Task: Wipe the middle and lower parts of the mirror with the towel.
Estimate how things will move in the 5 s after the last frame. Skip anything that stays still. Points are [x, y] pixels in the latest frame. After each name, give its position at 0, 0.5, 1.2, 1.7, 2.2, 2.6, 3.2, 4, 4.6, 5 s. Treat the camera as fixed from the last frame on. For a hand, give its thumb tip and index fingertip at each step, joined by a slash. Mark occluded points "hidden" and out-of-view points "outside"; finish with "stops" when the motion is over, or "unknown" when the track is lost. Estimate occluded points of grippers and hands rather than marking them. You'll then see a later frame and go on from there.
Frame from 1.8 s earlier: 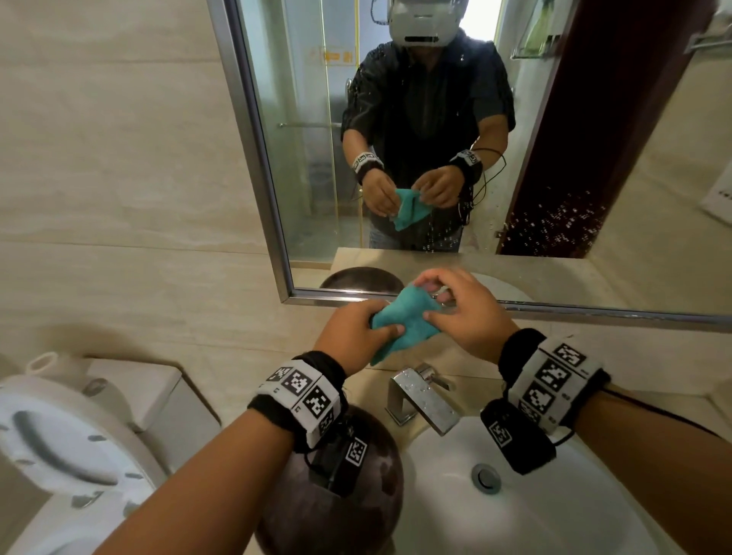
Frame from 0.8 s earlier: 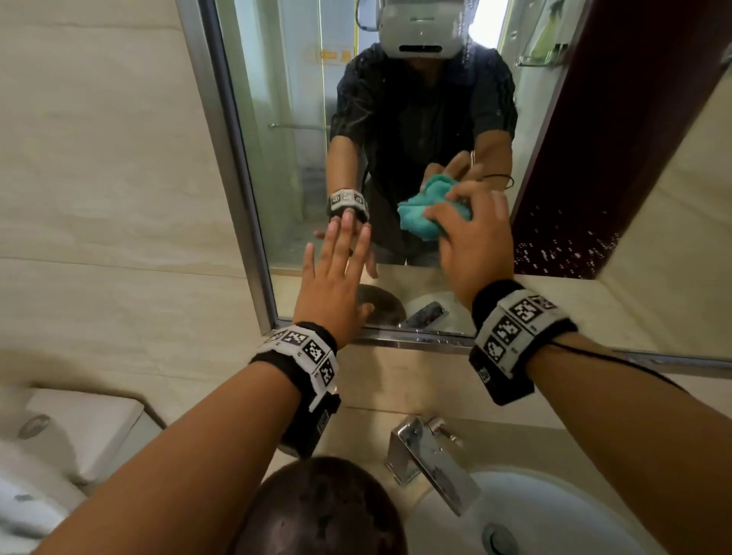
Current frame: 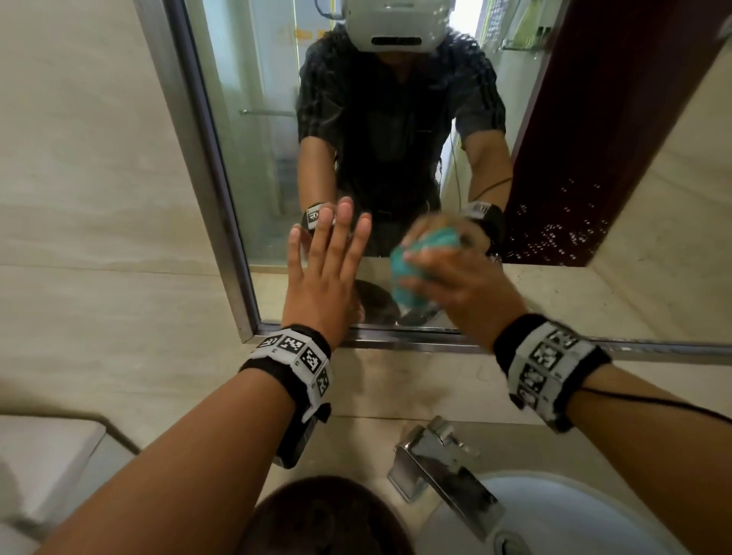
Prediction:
teal towel: [416, 267] [384, 291] [432, 287] [449, 231] [418, 241] [406, 236] [417, 208] [413, 313] [429, 332] [402, 324]
left hand: [354, 290]/[357, 217] [375, 302]/[356, 223] [374, 300]/[357, 224] [368, 304]/[354, 225] [365, 307]/[358, 227] [369, 318]/[356, 229] [345, 300]/[355, 228] [347, 305]/[352, 230] [377, 315]/[374, 231] [380, 323]/[372, 232]
right hand: [420, 295]/[402, 273] [397, 312]/[386, 286] [446, 312]/[432, 286] [445, 264]/[442, 231] [415, 270]/[410, 236] [414, 267]/[404, 232] [428, 223]/[418, 189] [437, 361]/[410, 327] [440, 358]/[427, 332] [419, 354]/[398, 331]

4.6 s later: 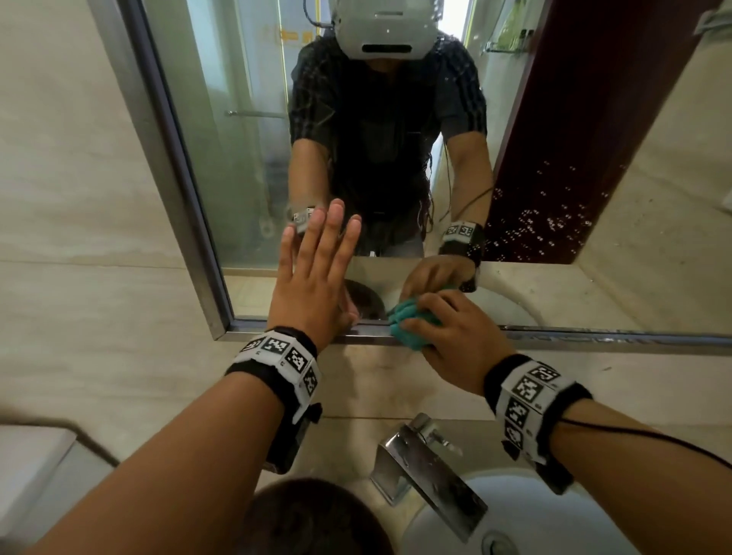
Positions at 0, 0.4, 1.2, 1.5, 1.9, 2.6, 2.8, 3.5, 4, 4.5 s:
teal towel: [409, 325] [381, 317] [448, 198] [441, 282] [425, 227] [431, 256] [419, 260] [437, 223] [477, 229] [506, 209]
left hand: [356, 308]/[348, 218] [358, 316]/[346, 219] [391, 304]/[389, 193] [391, 301]/[388, 192] [388, 302]/[387, 197] [390, 298]/[387, 195] [391, 299]/[386, 199] [392, 303]/[386, 202] [388, 302]/[388, 202] [444, 297]/[438, 206]
right hand: [421, 352]/[407, 325] [399, 348]/[377, 324] [457, 218]/[448, 179] [450, 311]/[434, 276] [433, 247]/[423, 211] [437, 276]/[427, 243] [423, 275]/[413, 242] [447, 239]/[435, 205] [482, 247]/[475, 213] [517, 222]/[509, 184]

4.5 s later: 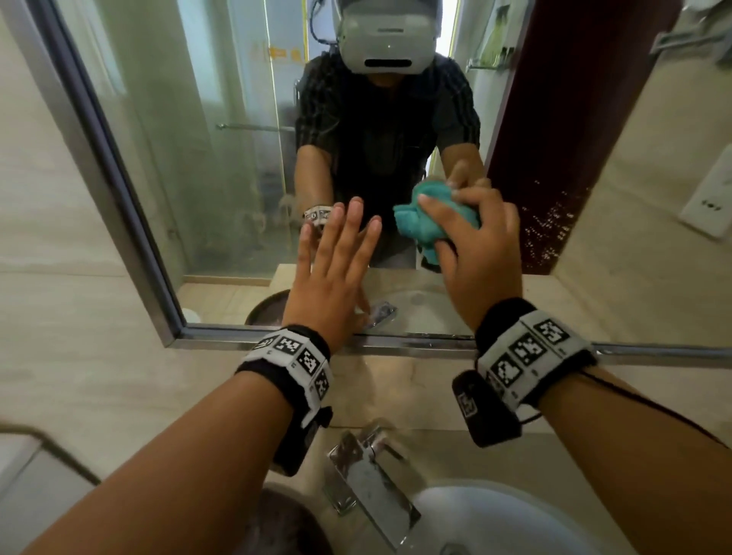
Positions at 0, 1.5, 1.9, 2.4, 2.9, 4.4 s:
teal towel: [430, 222] [398, 316] [395, 295] [384, 319] [392, 336] [415, 334]
left hand: [383, 306]/[368, 218] [368, 320]/[361, 225] [376, 313]/[362, 228] [379, 321]/[362, 247] [376, 329]/[360, 250] [371, 334]/[360, 251]
right hand: [441, 234]/[431, 198] [415, 345]/[397, 310] [408, 315]/[396, 284] [394, 337]/[383, 311] [396, 370]/[388, 328] [429, 369]/[416, 333]

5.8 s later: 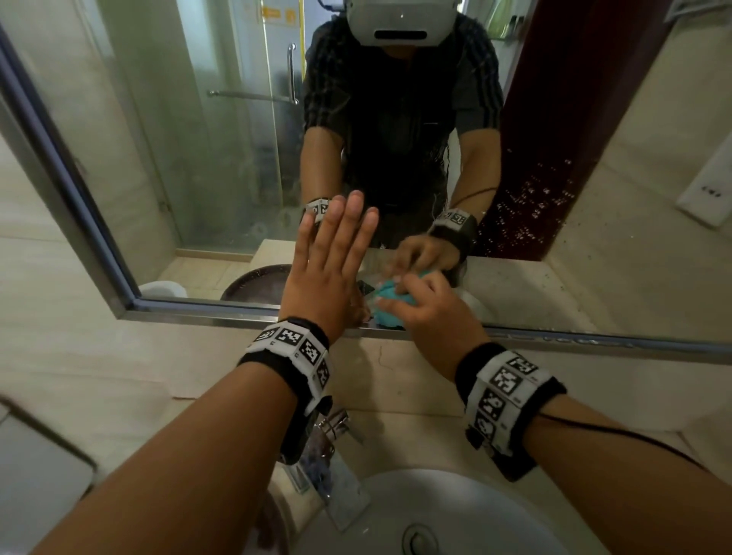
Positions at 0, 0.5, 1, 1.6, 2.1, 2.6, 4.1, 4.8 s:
teal towel: [391, 304] [399, 307] [394, 297] [379, 250] [372, 248] [382, 316] [473, 202] [428, 320]
left hand: [370, 296]/[363, 208] [369, 314]/[360, 211] [372, 316]/[355, 219] [347, 296]/[352, 221] [347, 302]/[350, 223] [347, 294]/[351, 223] [375, 305]/[390, 212] [383, 310]/[390, 214]
right hand: [403, 329]/[390, 302] [406, 335]/[396, 303] [400, 320]/[388, 287] [381, 269]/[378, 224] [374, 264]/[375, 230] [397, 346]/[382, 316] [480, 213]/[479, 176] [440, 347]/[429, 318]

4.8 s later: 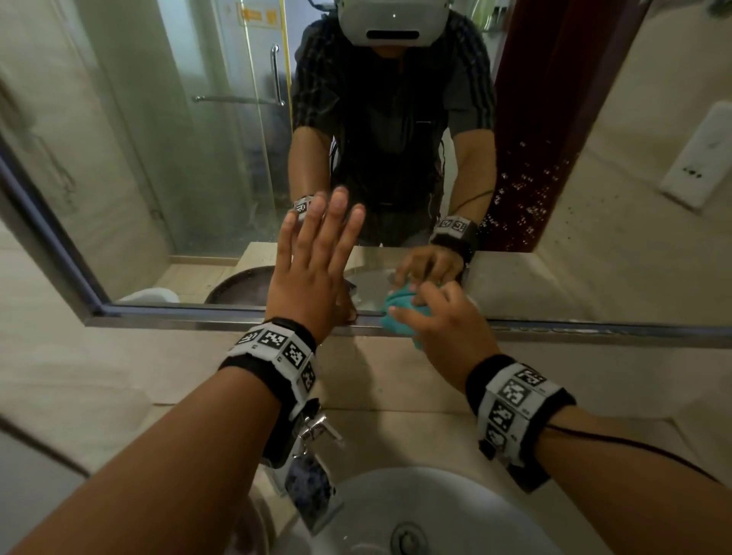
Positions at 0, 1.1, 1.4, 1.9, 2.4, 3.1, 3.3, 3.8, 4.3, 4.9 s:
teal towel: [401, 315] [407, 315] [384, 324] [402, 320] [424, 293] [427, 275] [473, 197] [483, 149] [434, 169] [402, 302]
left hand: [355, 306]/[349, 206] [358, 314]/[350, 206] [357, 299]/[351, 207] [356, 316]/[348, 206] [355, 321]/[349, 206] [356, 322]/[350, 207] [355, 323]/[348, 207] [354, 323]/[346, 207] [350, 312]/[348, 209] [357, 316]/[348, 207]
right hand: [415, 341]/[402, 312] [416, 339]/[405, 312] [388, 349]/[382, 324] [410, 345]/[405, 320] [440, 322]/[424, 288] [438, 289]/[426, 264] [482, 213]/[478, 178] [496, 167]/[497, 118] [437, 190]/[431, 147] [406, 326]/[397, 300]

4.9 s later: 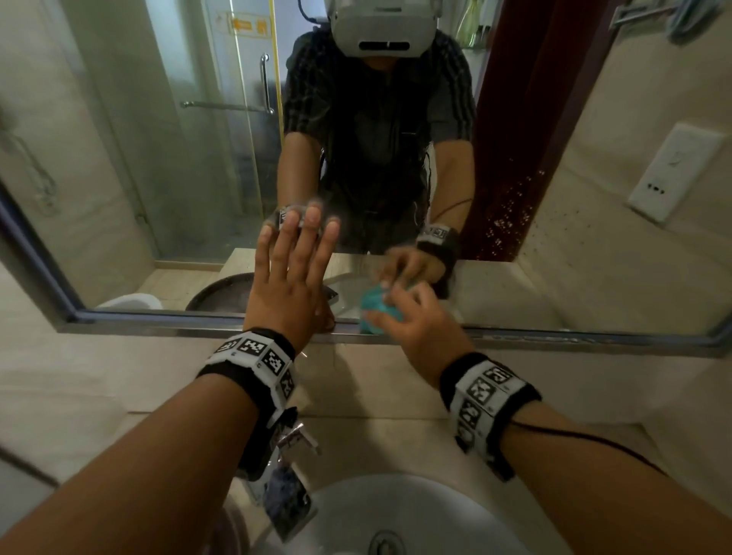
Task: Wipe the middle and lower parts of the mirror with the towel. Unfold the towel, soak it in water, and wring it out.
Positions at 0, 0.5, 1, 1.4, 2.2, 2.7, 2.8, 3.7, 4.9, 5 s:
teal towel: [379, 310] [401, 312] [401, 324] [406, 292] [433, 226] [452, 217] [430, 256] [595, 427] [608, 409] [606, 415]
left hand: [334, 323]/[324, 217] [337, 326]/[325, 218] [335, 322]/[325, 218] [336, 320]/[326, 219] [364, 327]/[371, 223] [366, 328]/[371, 224] [365, 327]/[369, 226] [603, 427]/[565, 359] [549, 342]/[542, 353] [556, 344]/[553, 356]
right hand: [383, 333]/[373, 307] [403, 339]/[394, 310] [408, 349]/[398, 324] [407, 306]/[406, 284] [444, 242]/[434, 213] [467, 226]/[462, 194] [441, 268]/[434, 241] [608, 396]/[596, 362] [719, 377]/[672, 367] [704, 378]/[666, 365]

